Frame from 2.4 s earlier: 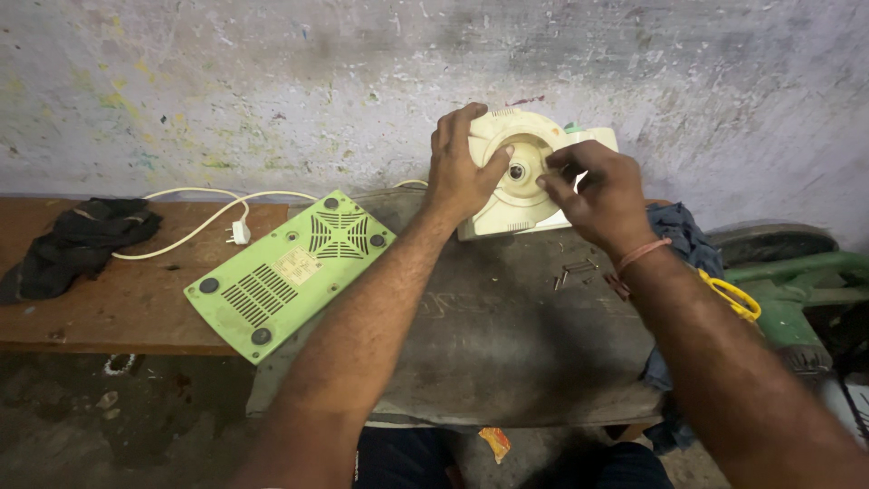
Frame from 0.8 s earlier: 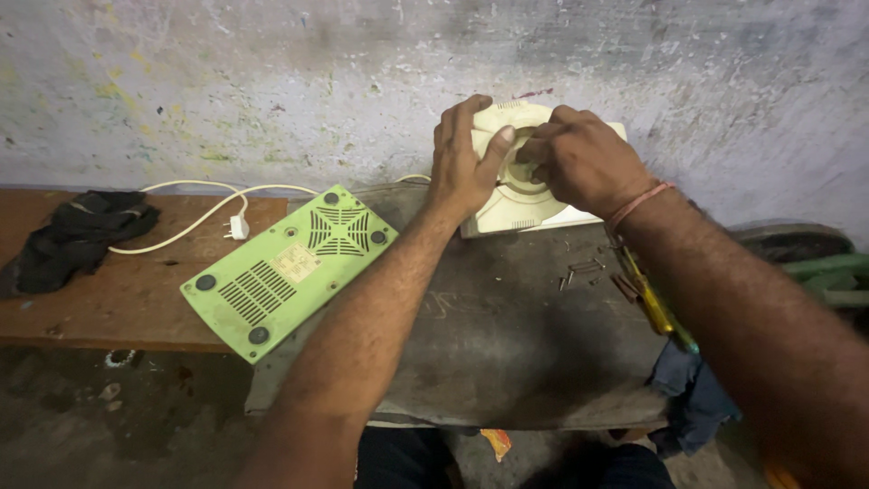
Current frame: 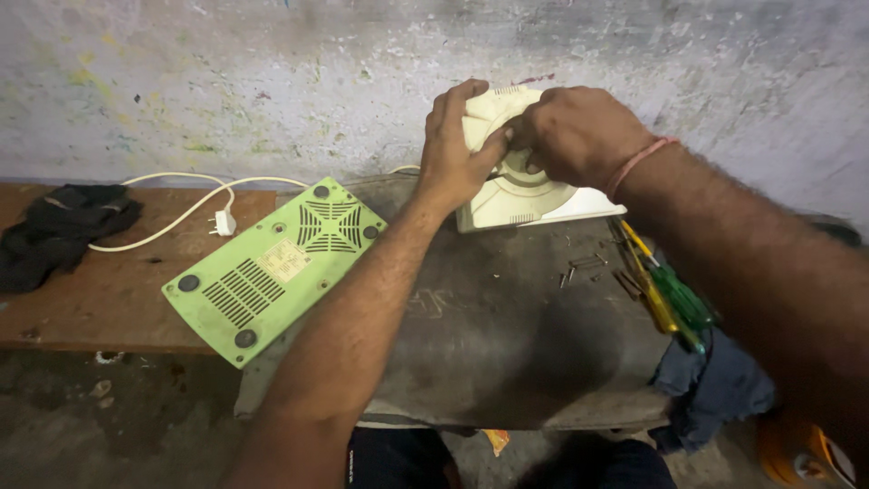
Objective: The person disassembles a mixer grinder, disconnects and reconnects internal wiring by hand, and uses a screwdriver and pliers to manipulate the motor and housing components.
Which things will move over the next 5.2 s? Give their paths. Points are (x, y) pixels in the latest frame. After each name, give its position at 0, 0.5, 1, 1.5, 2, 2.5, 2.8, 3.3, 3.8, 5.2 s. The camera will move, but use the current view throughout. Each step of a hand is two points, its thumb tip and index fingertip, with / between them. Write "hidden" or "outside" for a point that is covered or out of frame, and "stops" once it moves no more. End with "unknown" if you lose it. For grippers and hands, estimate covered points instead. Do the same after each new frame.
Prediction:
cream mixer grinder housing: (535, 160) (537, 162) (539, 163) (543, 159) (540, 161) (544, 168) (557, 173) stops
cream plastic drive coupler: (519, 160) (518, 161) (519, 162) (517, 159) (519, 158) (522, 161) (537, 163) stops
yellow-handled screwdriver: (653, 299) (653, 299) (653, 299) (653, 299) (653, 299) (653, 299) (653, 299) (653, 299) (650, 287) (550, 57)
left hand: (504, 135)/(479, 86) (504, 133)/(474, 80) (501, 133)/(475, 79) (499, 129)/(471, 77) (500, 129)/(472, 82) (500, 127)/(472, 85) (502, 129)/(476, 88) (508, 131)/(481, 83) (514, 137)/(526, 124) (535, 128)/(539, 116)
right hand: (533, 150)/(520, 144) (536, 156)/(519, 148) (532, 154)/(513, 144) (538, 150)/(511, 142) (532, 127)/(550, 118) (527, 158)/(526, 141) (639, 125)/(654, 130) (714, 271)/(730, 267) (658, 312)/(669, 312) (621, 54)/(649, 33)

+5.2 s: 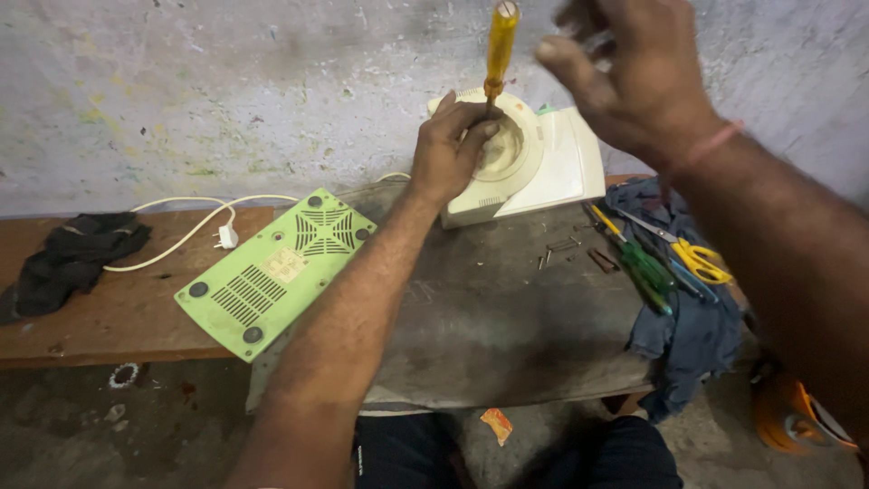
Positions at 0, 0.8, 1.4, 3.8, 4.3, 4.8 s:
yellow-handled screwdriver: (498, 61) (484, 63) (487, 59) (505, 74) (502, 72) (507, 80)
blue-handled metal pliers: (683, 276) hidden hidden (601, 47) (581, 48) (561, 49)
right hand: (547, 53)/(566, 34) (648, 266)/(660, 263) (692, 258)/(700, 270) (622, 108)/(622, 29) (620, 73)/(641, 13) (590, 79)/(609, 28)

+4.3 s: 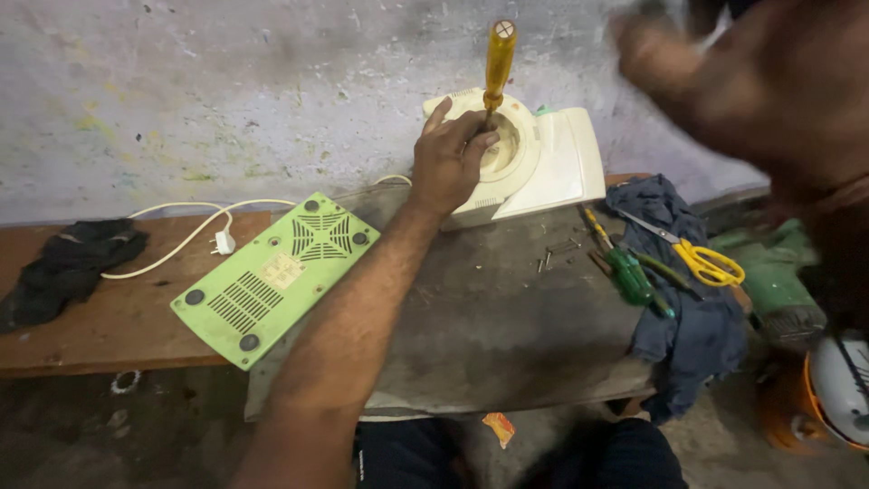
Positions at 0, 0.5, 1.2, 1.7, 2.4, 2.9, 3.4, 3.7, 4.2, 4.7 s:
yellow-handled screwdriver: (497, 73) (502, 82) (501, 52) (504, 58) (510, 61) (505, 73) (501, 65) (503, 71) (683, 236) (697, 293)
blue-handled metal pliers: (567, 55) (546, 55) (646, 22) (638, 26) (626, 31) (552, 37) (672, 37) (544, 51) (655, 161) (652, 192)
left hand: (492, 133)/(491, 123) (494, 136)/(490, 116) (497, 123)/(495, 117) (497, 128)/(497, 119) (498, 131)/(497, 121) (496, 128)/(497, 119) (497, 130)/(497, 120) (499, 136)/(497, 120) (498, 159)/(490, 129) (499, 161)/(487, 131)
right hand: (614, 75)/(635, 12) (583, 81)/(601, 29) (633, 64)/(679, 37) (609, 90)/(634, 21) (602, 99)/(612, 29) (612, 97)/(617, 29) (612, 69)/(628, 24) (499, 82)/(521, 42) (647, 180)/(668, 169) (648, 249)/(662, 241)

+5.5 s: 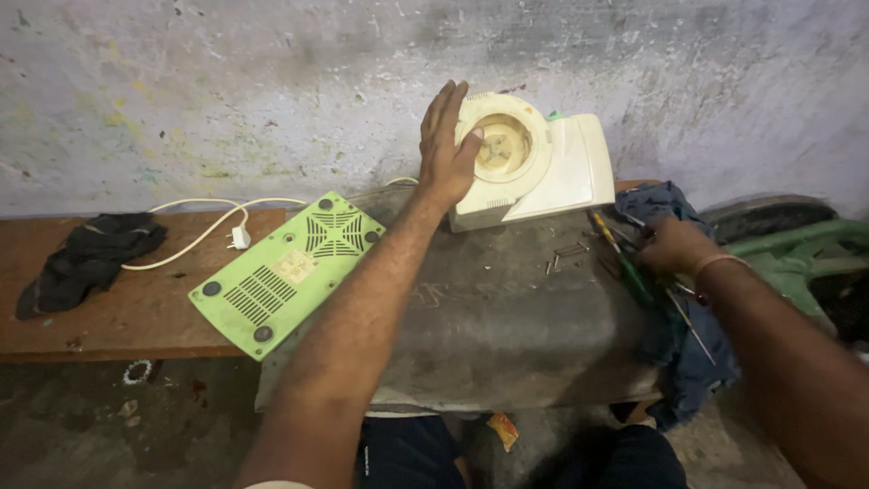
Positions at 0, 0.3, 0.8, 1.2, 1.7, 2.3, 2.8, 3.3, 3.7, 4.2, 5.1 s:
cream mixer grinder housing: (531, 163) (530, 161) (525, 162) (526, 163) (525, 163) (526, 162) (527, 161) (527, 161) (525, 175) (529, 208) (539, 142)
cream plastic drive coupler: (497, 151) (497, 151) (492, 153) (496, 156) (496, 158) (499, 159) (500, 159) (501, 157) (511, 177) (536, 293) hidden
blue-handled metal pliers: (652, 239) hidden hidden hidden hidden hidden hidden hidden (679, 253) stops
left hand: (476, 134)/(463, 88) (468, 124)/(461, 92) (473, 129)/(465, 95) (474, 132)/(466, 97) (471, 131)/(465, 98) (472, 132)/(465, 98) (473, 131)/(467, 98) (473, 131)/(465, 99) (439, 136)/(411, 112) (460, 158)/(451, 172) (482, 96)/(456, 129)
right hand: (638, 255)/(641, 231) (545, 214)/(561, 151) (495, 210)/(513, 151) (498, 210)/(510, 141) (497, 209)/(515, 162) (498, 210)/(500, 139) (499, 209)/(505, 133) (504, 194)/(533, 134) (534, 178)/(561, 162) (555, 279)/(564, 234) (552, 248)/(551, 208)

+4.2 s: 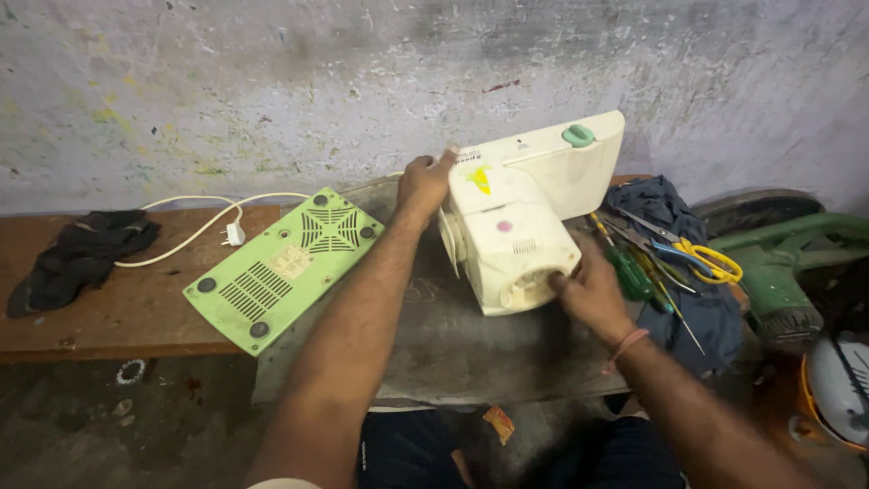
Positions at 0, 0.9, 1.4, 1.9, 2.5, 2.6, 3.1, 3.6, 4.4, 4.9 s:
cream mixer grinder housing: (523, 204) (534, 137) (547, 161) (532, 156) (537, 166) (534, 160) (529, 150) stops
red internal wire: hidden (457, 63) (504, 129) (476, 154) (472, 144) (471, 143) (473, 112) (487, 108) (462, 104) (457, 129)
left hand: (454, 154)/(444, 168) (476, 91)/(450, 124) (494, 180)/(480, 195) (467, 222)/(463, 225) (471, 235)/(460, 224) (471, 221)/(459, 208) (468, 202)/(458, 165) (482, 112)/(470, 80) (486, 49)/(481, 49) (493, 64)/(486, 64)
right hand: (550, 274)/(558, 229) (546, 243)/(545, 203) (504, 250)/(505, 221) (505, 254)/(506, 224) (503, 264)/(509, 228) (502, 266)/(514, 222) (504, 267)/(517, 225) (508, 265)/(512, 232) (509, 265)/(509, 243) (509, 265)/(507, 245)

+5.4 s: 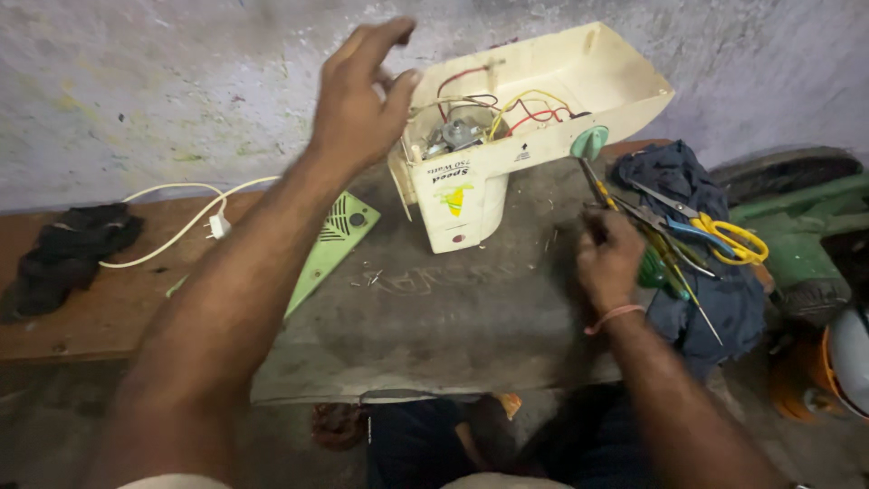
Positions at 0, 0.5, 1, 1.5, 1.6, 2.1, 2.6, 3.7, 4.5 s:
cream mixer grinder housing: (516, 129) (516, 129) (516, 129) (516, 129) (516, 129) (516, 129) (535, 144) (538, 164) (531, 192)
red internal wire: (455, 77) (455, 77) (455, 77) (455, 77) (455, 77) (455, 77) (448, 147) (463, 195) (477, 248)
left hand: (412, 81)/(409, 27) (469, 273)/(472, 257) (540, 247)/(530, 236) (556, 234)/(548, 229) (558, 231)/(551, 225) (408, 26)/(404, 47) (427, 89)/(420, 99) (439, 136)/(437, 137) (433, 179)/(431, 177)
right hand: (578, 232)/(581, 220) (550, 244)/(548, 231) (575, 234)/(580, 229) (582, 238)/(587, 232) (579, 243)/(582, 237) (563, 243)/(571, 242) (553, 250)/(557, 245) (511, 213)/(499, 198) (499, 270)/(494, 259)

